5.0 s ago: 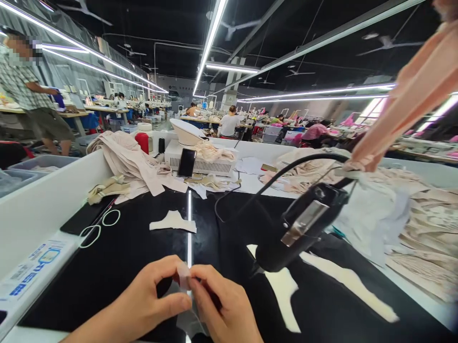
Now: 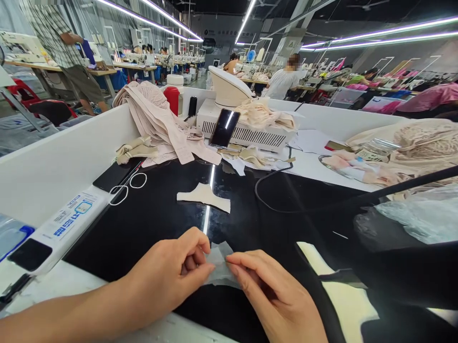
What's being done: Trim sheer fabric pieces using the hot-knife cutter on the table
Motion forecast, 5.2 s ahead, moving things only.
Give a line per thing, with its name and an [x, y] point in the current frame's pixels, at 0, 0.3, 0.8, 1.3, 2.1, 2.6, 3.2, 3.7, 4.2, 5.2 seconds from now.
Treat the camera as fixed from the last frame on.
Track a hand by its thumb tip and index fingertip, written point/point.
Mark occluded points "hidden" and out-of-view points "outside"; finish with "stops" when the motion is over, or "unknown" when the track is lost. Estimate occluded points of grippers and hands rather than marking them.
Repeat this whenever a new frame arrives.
sheer T-shaped fabric piece: [220, 266] [215, 267] [213, 268] [213, 270] [217, 264] [218, 260] [219, 262] [225, 276] stops
black hot-knife cutter: [408, 276] [408, 276] [408, 276] [408, 276] [408, 276] [408, 276] [408, 276] [408, 276] [398, 251] [325, 226]
left hand: [208, 265]/[206, 262] [199, 262]/[197, 276] [195, 270]/[194, 286] [196, 273]/[195, 285] [208, 277]/[218, 270] [214, 280]/[219, 271] [214, 278]/[219, 273] [212, 279]/[218, 275] [213, 282]/[219, 275] [215, 284]/[219, 276]
right hand: [236, 264]/[227, 268] [232, 269]/[217, 260] [237, 274]/[219, 259] unknown

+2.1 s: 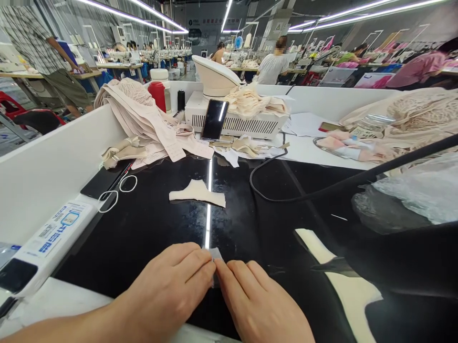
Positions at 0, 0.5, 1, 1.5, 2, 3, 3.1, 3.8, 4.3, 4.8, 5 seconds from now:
sheer T-shaped fabric piece: [215, 261] [216, 257] [218, 259] [224, 273] [226, 276] [226, 275] [226, 275] [227, 275] [227, 276] [226, 274] [223, 275]
black hot-knife cutter: [408, 262] [408, 262] [408, 262] [408, 262] [397, 234] [317, 215] [313, 213] [305, 209] [299, 204] [380, 232] [447, 274]
left hand: [207, 276]/[217, 267] [212, 279]/[218, 268] [212, 277]/[218, 270] [210, 278]/[217, 272] [212, 280]/[218, 272] [214, 283]/[218, 273] [214, 283]/[218, 274] [215, 282]/[217, 273] [216, 280]/[217, 272] [210, 282]/[218, 277] [215, 283]/[219, 276]
right hand: [233, 280]/[217, 263] [235, 280]/[217, 262] [241, 285]/[220, 262] unknown

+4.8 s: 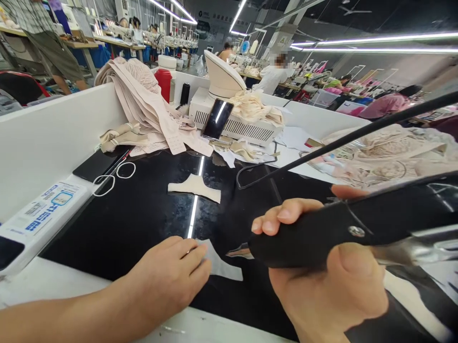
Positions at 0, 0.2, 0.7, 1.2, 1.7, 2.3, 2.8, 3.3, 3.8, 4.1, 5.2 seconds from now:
sheer T-shaped fabric piece: [216, 262] [214, 263] [229, 273] [232, 272] [230, 272] [232, 273] [231, 273] [231, 271] [196, 249] [193, 256] [189, 266]
black hot-knife cutter: [361, 231] [395, 262] [422, 268] [413, 285] [414, 277] [407, 273] [414, 288] [422, 275] [305, 239] [294, 234] [291, 240]
left hand: [201, 268]/[208, 264] [206, 269]/[210, 263] [227, 314]/[231, 282] [229, 314]/[235, 278] [228, 312]/[237, 279] [227, 309]/[236, 280] [227, 309]/[237, 280] [218, 294]/[233, 275] [169, 268]/[176, 249] [174, 264]/[175, 265] [168, 271]/[178, 266]
right hand: [338, 232]/[337, 190] [375, 265]/[370, 216] [393, 291]/[381, 232] [405, 315]/[381, 244] [411, 293]/[397, 232] [370, 280]/[374, 234] [394, 302]/[385, 244] [379, 299]/[386, 252] [265, 255]/[286, 211] [241, 249]/[265, 210] [236, 260]/[261, 211]

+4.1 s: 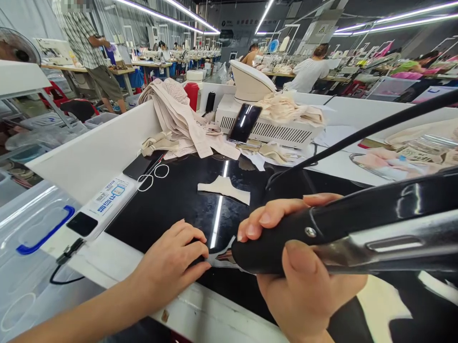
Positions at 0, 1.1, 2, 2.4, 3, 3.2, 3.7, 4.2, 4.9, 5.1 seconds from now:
sheer T-shaped fabric piece: [225, 255] [222, 263] [219, 265] [216, 261] [239, 261] [240, 263] [239, 262] [237, 266] [228, 267] [239, 252]
black hot-knife cutter: [343, 234] [339, 238] [305, 233] [308, 245] [390, 243] [402, 239] [364, 221] [348, 237] [337, 247] [368, 245]
left hand: [206, 260]/[208, 260] [202, 264]/[211, 261] [200, 272]/[209, 267] [201, 267]/[208, 261] [213, 253]/[235, 248] [220, 268]/[246, 249] [222, 283]/[244, 249] [222, 286]/[248, 252] [224, 291]/[247, 255] [220, 275]/[226, 264]
right hand: [285, 229]/[307, 203] [279, 238]/[302, 203] [263, 225]/[283, 201] [264, 238]/[285, 211] [351, 229]/[374, 201] [334, 223]/[358, 199] [301, 216]/[328, 195] [307, 227]/[330, 202] [290, 245]/[305, 213] [333, 237]/[349, 203]

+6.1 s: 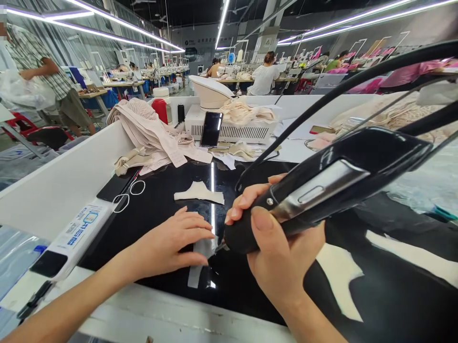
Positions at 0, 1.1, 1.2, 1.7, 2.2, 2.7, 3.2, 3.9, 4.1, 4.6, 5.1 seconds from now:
sheer T-shaped fabric piece: [203, 249] [203, 257] [202, 257] [202, 261] [203, 259] [203, 261] [213, 246] [220, 261] [220, 262] [218, 259] [225, 254]
black hot-knife cutter: [322, 189] [298, 217] [298, 217] [297, 237] [297, 229] [297, 221] [312, 212] [318, 199] [318, 209] [322, 225] [331, 213]
left hand: [205, 263]/[214, 241] [203, 295]/[221, 255] [204, 294]/[222, 256] [202, 295]/[222, 255] [204, 295]/[224, 253] [203, 296]/[223, 255] [196, 242]/[205, 244] [212, 272]/[220, 262] [210, 275]/[221, 263] [209, 274]/[221, 260] [211, 295]/[225, 267]
right hand: [250, 202]/[274, 189] [233, 224]/[254, 197] [231, 223]/[250, 199] [231, 237]/[253, 206] unknown

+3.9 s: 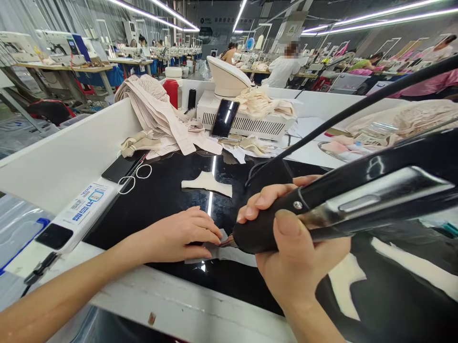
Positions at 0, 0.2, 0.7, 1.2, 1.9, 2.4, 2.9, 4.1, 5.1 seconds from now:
sheer T-shaped fabric piece: [223, 250] [222, 251] [220, 247] [228, 244] [228, 247] [227, 246] [220, 252] [219, 259] [216, 244]
black hot-knife cutter: [340, 200] [339, 210] [340, 226] [351, 215] [346, 240] [342, 262] [381, 223] [366, 201] [413, 199]
left hand: [214, 259]/[223, 251] [212, 261]/[223, 251] [211, 260]/[223, 249] [212, 280]/[228, 256] [209, 286]/[229, 257] [209, 284]/[227, 259] [215, 277]/[227, 254] [213, 273]/[231, 252] [212, 236]/[213, 240]
right hand: [270, 201]/[297, 183] [272, 211]/[295, 189] [278, 223]/[301, 195] [290, 209]/[315, 189] [291, 231]/[313, 203] [285, 254]/[302, 220] [325, 206]/[357, 193] [306, 192]/[334, 185] unknown

